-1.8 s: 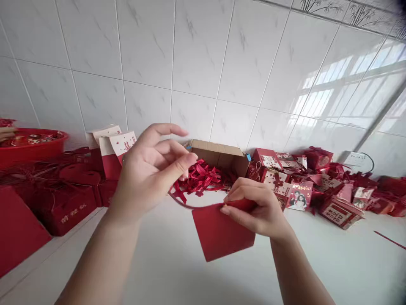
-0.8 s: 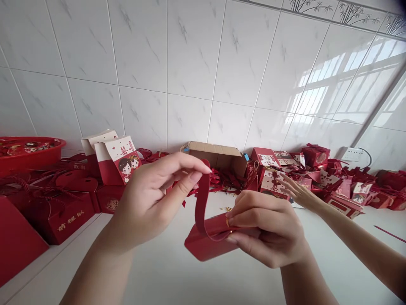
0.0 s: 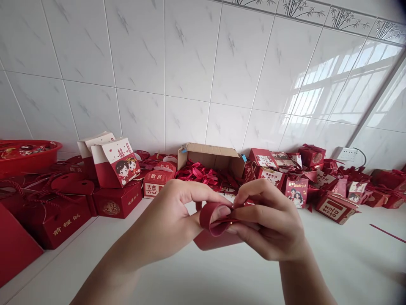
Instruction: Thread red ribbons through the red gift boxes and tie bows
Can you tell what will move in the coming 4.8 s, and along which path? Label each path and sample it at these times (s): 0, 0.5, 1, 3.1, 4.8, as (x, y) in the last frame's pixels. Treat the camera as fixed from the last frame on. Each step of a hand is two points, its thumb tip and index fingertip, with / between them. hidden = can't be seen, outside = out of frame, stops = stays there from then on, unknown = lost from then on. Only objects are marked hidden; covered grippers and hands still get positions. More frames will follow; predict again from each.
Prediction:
plain red gift box: (219, 232) (229, 227) (234, 216) outside outside
red ribbon strap: (208, 219) (215, 232) (217, 222) (330, 232) hidden
red and white gift box with cartoon couple: (117, 163) (117, 163) (117, 163) (122, 163) (147, 174)
left hand: (224, 210)/(233, 216) (222, 227)/(239, 217) (216, 205)/(242, 210) (127, 170)/(116, 164) (144, 147)/(137, 143)
right hand: (233, 224)/(232, 224) (234, 215)/(235, 214) (241, 209)/(238, 206) (287, 172)/(294, 150) (212, 191)/(213, 187)

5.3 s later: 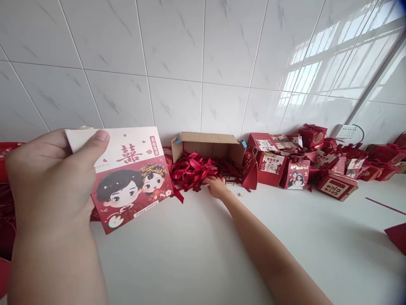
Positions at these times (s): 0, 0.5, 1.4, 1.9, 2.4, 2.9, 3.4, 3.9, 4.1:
red and white gift box with cartoon couple: hidden hidden (202, 198) (202, 198) (202, 198) (202, 198) (202, 198) (202, 198) (196, 192)
red ribbon strap: hidden (196, 198) (232, 195) (191, 186) (198, 182) (215, 203) (218, 205) (216, 204) (216, 192)
small gold fastener: hidden hidden hidden hidden (223, 170) (227, 187) (226, 191) hidden hidden
right hand: (205, 188)/(206, 182) (196, 201)/(195, 198) (226, 172)/(225, 178) (222, 193)/(222, 192) (225, 175)/(224, 175) (232, 195)/(235, 196) (231, 195)/(235, 195) (224, 185)/(225, 182) (220, 177)/(222, 176)

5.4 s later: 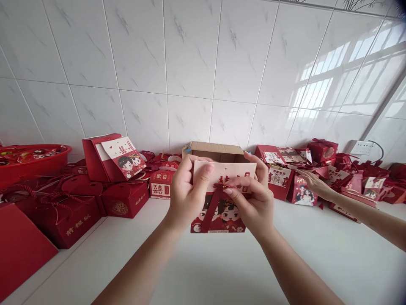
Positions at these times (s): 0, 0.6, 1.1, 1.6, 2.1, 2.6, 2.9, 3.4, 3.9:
red and white gift box with cartoon couple: (220, 198) (222, 198) (229, 196) (240, 188) (231, 206) (231, 200) (235, 204) (241, 200) (235, 192)
red ribbon strap: (212, 208) (215, 203) (227, 199) (221, 172) (209, 224) (212, 194) (217, 195) (225, 214) (231, 226)
small gold fastener: (225, 186) (229, 181) (235, 180) (243, 173) hidden hidden hidden hidden (240, 205)
left hand: (212, 165)/(210, 168) (214, 171)/(211, 172) (222, 185)/(223, 181) (212, 178)/(206, 174) (218, 200)/(226, 189) (217, 188)/(231, 182) (224, 192)/(236, 189) (223, 211)/(245, 215) (228, 209)/(249, 200)
right hand: (226, 186)/(227, 189) (231, 185)/(231, 186) (238, 184)/(255, 176) (245, 175)/(261, 164) (230, 221)/(240, 224) (236, 210)/(252, 208) (239, 206)/(258, 198) (239, 205)/(242, 191) (248, 207)/(244, 214)

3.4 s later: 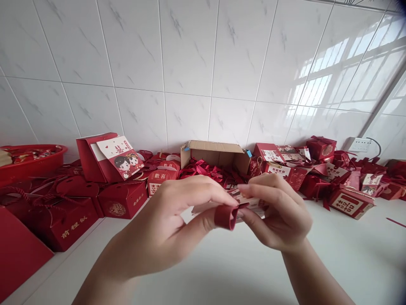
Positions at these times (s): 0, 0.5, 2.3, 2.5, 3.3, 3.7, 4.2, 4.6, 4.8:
red and white gift box with cartoon couple: (241, 202) (235, 193) (244, 200) (250, 197) (237, 209) (263, 195) (314, 194) (306, 197) (306, 197)
red ribbon strap: (225, 217) (231, 229) (235, 243) (229, 219) (226, 196) (265, 162) hidden hidden hidden
red and white gift box with cartoon couple: (119, 158) (119, 158) (119, 158) (119, 158) (119, 158) (119, 158) (119, 158) (123, 155) (127, 155)
small gold fastener: hidden (241, 207) (255, 220) hidden hidden hidden hidden hidden hidden
left hand: (223, 214)/(246, 218) (228, 212)/(250, 202) (230, 237)/(257, 218) (220, 204)/(248, 202) (220, 194)/(232, 195) (182, 160)/(166, 136) (120, 161)/(91, 158) (127, 169)/(121, 170) (131, 175)/(126, 177)
right hand: (239, 206)/(242, 192) (249, 209)/(245, 217) (267, 227)/(276, 239) (256, 208)/(291, 172) (250, 196)/(242, 197) (269, 170)/(273, 170) (293, 168)/(294, 166) (273, 161)/(274, 160) (271, 161)/(272, 161)

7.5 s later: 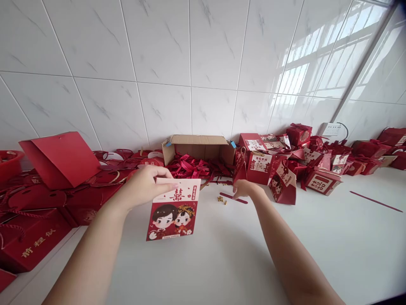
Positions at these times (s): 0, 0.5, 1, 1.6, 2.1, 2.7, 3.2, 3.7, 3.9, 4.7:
red and white gift box with cartoon couple: (173, 210) (188, 223) (186, 228) (182, 230) stops
red ribbon strap: (233, 197) (231, 193) (211, 159) (198, 166) (177, 150) (178, 163) (187, 180) (190, 183) (189, 180) (186, 192)
small gold fastener: hidden hidden hidden hidden hidden (216, 171) (205, 186) (204, 185) stops
left hand: (178, 184)/(171, 186) (189, 205)/(185, 207) (195, 198)/(184, 210) (192, 178)/(185, 191) (168, 164)/(166, 177) (186, 168)/(175, 169) (191, 173)/(199, 168) (188, 171)/(202, 162) (189, 179)/(198, 171) (184, 175)/(185, 158)
right hand: (233, 194)/(234, 192) (224, 186)/(224, 184) (215, 172)/(206, 169) (201, 177)/(194, 174) (219, 199)/(219, 197) (217, 173)/(216, 171) (207, 191)/(203, 187) (204, 188)/(189, 191) (204, 188)/(190, 189) (210, 194)/(202, 191)

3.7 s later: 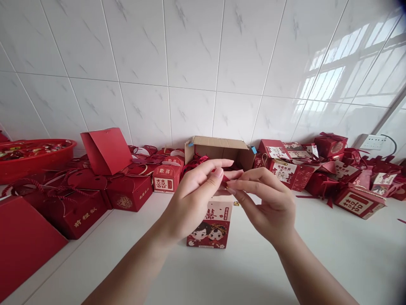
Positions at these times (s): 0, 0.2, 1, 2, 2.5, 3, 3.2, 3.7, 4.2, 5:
red ribbon strap: (225, 180) (224, 177) (223, 188) (215, 198) (216, 207) (217, 218) (217, 213) (214, 190) (218, 175) (225, 185)
small gold fastener: (238, 184) (238, 184) (237, 182) (247, 193) (250, 192) (248, 190) (248, 189) (246, 187) stops
left hand: (225, 169)/(235, 162) (224, 177)/(233, 170) (221, 172)/(223, 157) (234, 194)/(243, 194) (229, 208)/(248, 198) (242, 201)/(246, 202) (239, 198)/(245, 202) (240, 190)/(240, 188) (225, 177)/(221, 164) (241, 187)/(238, 185)
right hand: (236, 187)/(226, 188) (237, 187)/(227, 186) (242, 194)/(240, 189) (247, 199)/(251, 199) (249, 201)/(256, 192) (246, 205)/(256, 197) (245, 204)/(254, 199) (246, 196)/(251, 189) (250, 187)/(251, 184) (248, 187)/(249, 186)

